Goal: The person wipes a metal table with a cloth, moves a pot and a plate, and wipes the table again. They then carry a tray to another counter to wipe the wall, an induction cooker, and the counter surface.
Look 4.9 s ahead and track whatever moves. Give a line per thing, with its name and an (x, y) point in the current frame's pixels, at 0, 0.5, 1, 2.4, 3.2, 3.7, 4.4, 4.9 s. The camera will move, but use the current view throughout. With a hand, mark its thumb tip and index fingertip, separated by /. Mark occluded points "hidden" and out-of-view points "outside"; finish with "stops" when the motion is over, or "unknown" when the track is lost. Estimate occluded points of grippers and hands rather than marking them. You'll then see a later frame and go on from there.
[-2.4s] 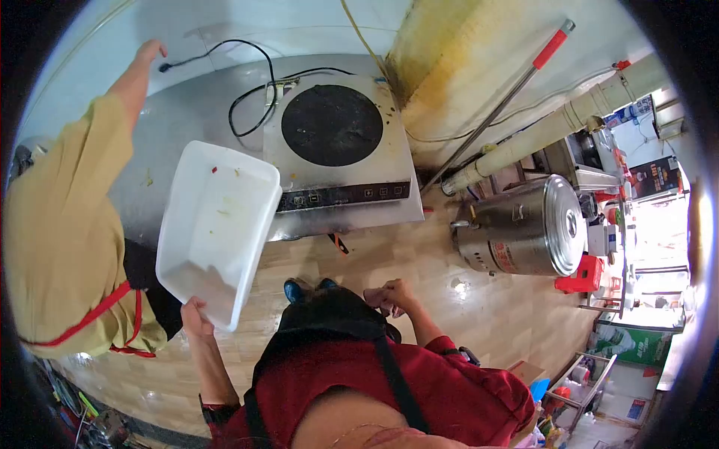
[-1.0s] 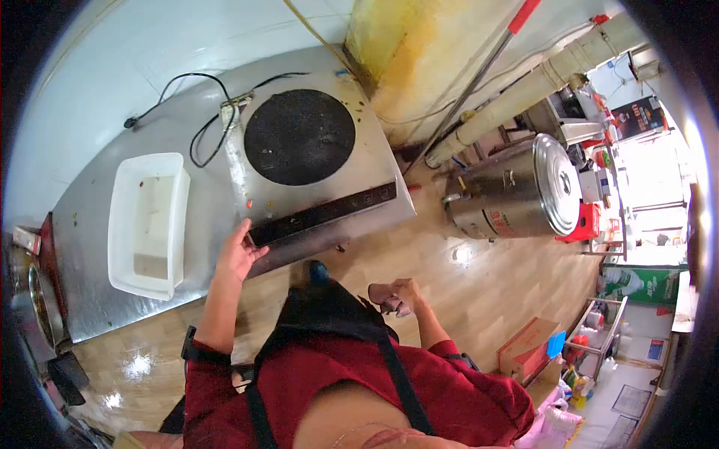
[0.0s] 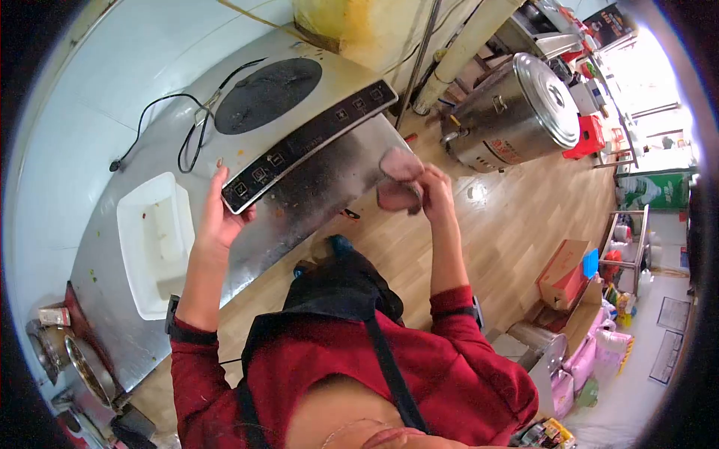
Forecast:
pink cloth: (399, 181) (314, 161) (289, 143) hidden hidden hidden (291, 214) (250, 251)
steel induction cooker: (286, 121) (279, 107) (271, 102) (247, 110) (266, 109) (285, 124) stops
left hand: (222, 168)/(243, 181) (211, 150)/(235, 166) (211, 148)/(237, 163) (213, 139)/(235, 155) (206, 149)/(231, 160) (220, 169)/(239, 178) (245, 191)/(261, 195) (250, 191)/(261, 206)
right hand: (421, 172)/(416, 173) (309, 181)/(309, 147) (319, 124)/(305, 127) (262, 110)/(268, 98) (206, 216)/(205, 208) (291, 186)/(297, 177) (292, 225)/(292, 217) (253, 261)/(254, 258)

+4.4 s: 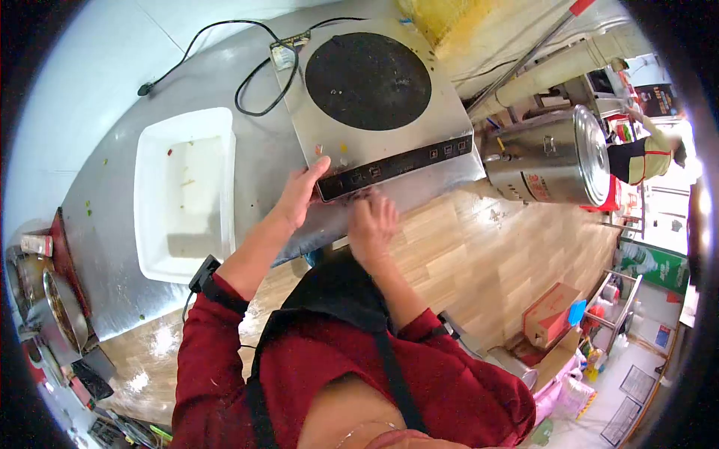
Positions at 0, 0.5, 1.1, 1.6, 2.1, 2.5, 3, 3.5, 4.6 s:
white plastic tub: (187, 194) (187, 194) (187, 194) (187, 194) (187, 194) (187, 194) (136, 216) (91, 276) (93, 350)
pink cloth: (362, 199) (311, 227) (350, 139) (305, 199) (357, 215) (325, 215) (219, 213) (306, 219) (285, 240)
left hand: (322, 159)/(332, 168) (329, 161)/(332, 181) (263, 216)/(273, 210) (259, 233)/(268, 227) (314, 177)/(309, 165) (152, 278)/(144, 279) (145, 288)/(140, 272) (116, 331)/(111, 318) (123, 389)/(120, 374)
right hand: (359, 211)/(362, 203) (307, 240)/(311, 237) (350, 151)/(353, 148) (311, 206)/(311, 200) (361, 204)/(360, 197) (324, 215)/(325, 200) (216, 240)/(209, 220) (297, 226)/(298, 215) (271, 246)/(281, 232)

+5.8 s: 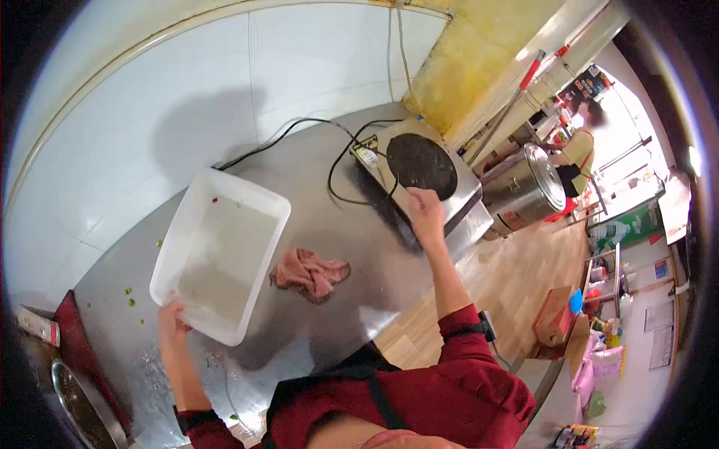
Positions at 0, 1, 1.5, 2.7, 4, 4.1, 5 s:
white plastic tub: (220, 254) (217, 238) stops
pink cloth: (309, 274) (309, 274) (309, 274) (309, 274) (367, 163) (356, 176) (365, 149)
steel induction cooker: (418, 176) (418, 176) (418, 176) (431, 210) (428, 209) stops
black power cord: (359, 163) (421, 224) (410, 244) (428, 285) (432, 289) (433, 290) (440, 284)
left hand: (179, 304)/(178, 288) (350, 203)/(343, 190) (352, 179)/(345, 173) (368, 221)/(358, 202) (364, 165)/(373, 164) (356, 178)/(364, 176) (360, 153)/(367, 151)
right hand: (412, 200)/(411, 190) (459, 139)/(460, 151) (489, 165)/(481, 169) (485, 187)/(486, 194) (482, 186)/(482, 185) (481, 188)/(481, 187) (480, 182)/(480, 189)

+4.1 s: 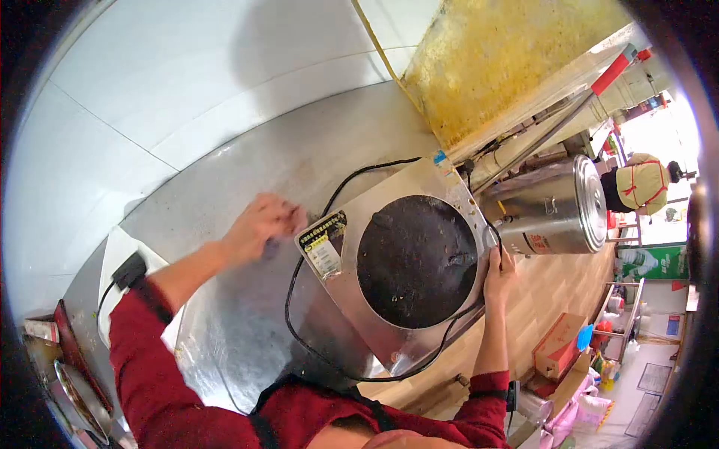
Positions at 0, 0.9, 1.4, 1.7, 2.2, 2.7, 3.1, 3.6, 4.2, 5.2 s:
white plastic tub: (126, 286) (126, 286) (126, 286) (126, 286) (126, 286) (126, 286) (126, 286) (126, 286) (140, 324) (100, 375)
pink cloth: (291, 220) (317, 172) (308, 153) (260, 183) (269, 304) (281, 345) (233, 372) (311, 377) (232, 316) (139, 263)
steel induction cooker: (404, 266) (403, 263) (410, 257) (401, 251) (391, 239) (402, 234) (391, 252) stops
black power cord: (376, 379) (382, 383) (387, 346) (355, 338) (340, 287) (362, 276) (320, 321) stops
left hand: (278, 234)/(290, 232) (297, 184)/(309, 181) (292, 155)/(301, 154) (288, 205)/(300, 193) (279, 333)/(288, 326) (296, 385)/(301, 383) (222, 393)/(226, 390) (151, 411)/(144, 401) (132, 375)/(125, 361) (140, 422)/(134, 409)
right hand: (495, 250)/(497, 245) (495, 241)/(494, 249) (493, 243)/(496, 247) (491, 237)/(497, 242) (487, 238)/(490, 243) (479, 234)/(489, 233) (419, 364)/(434, 348) (305, 419)/(302, 405) (206, 342)/(204, 326) (127, 309)/(113, 296)

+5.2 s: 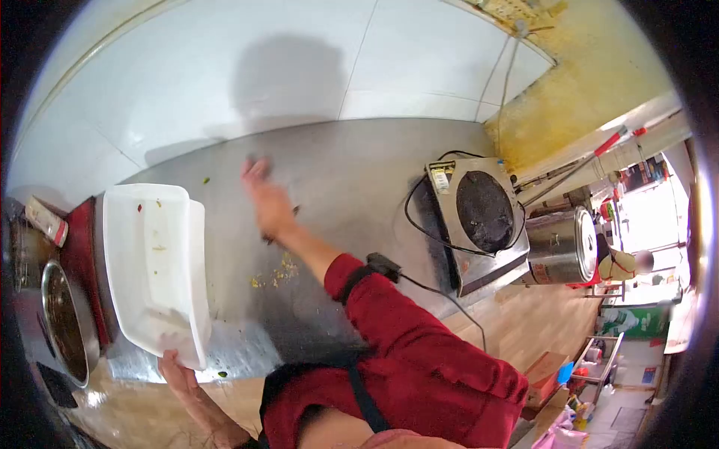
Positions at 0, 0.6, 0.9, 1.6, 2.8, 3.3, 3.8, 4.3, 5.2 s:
white plastic tub: (155, 272) (143, 291) (140, 287) (124, 351) (210, 406) (199, 397) (184, 397) stops
pink cloth: (257, 176) (369, 122) (234, 150) (205, 158) (131, 183) (116, 242) (107, 268) (84, 234) (78, 242)
left hand: (173, 354)/(166, 337) (167, 375)/(160, 361) (169, 381)/(159, 365) (160, 420)/(155, 410) (203, 435)/(197, 426) (184, 404)/(183, 396) (171, 403)/(172, 392) (175, 399)/(170, 387) (168, 399)/(165, 388)
right hand: (258, 201)/(247, 181) (366, 119)/(364, 119) (227, 170)/(227, 156) (205, 161)/(206, 153) (129, 183)/(129, 175) (114, 235)/(108, 235) (109, 264)/(106, 264) (88, 238)/(86, 237) (75, 244)/(74, 241)

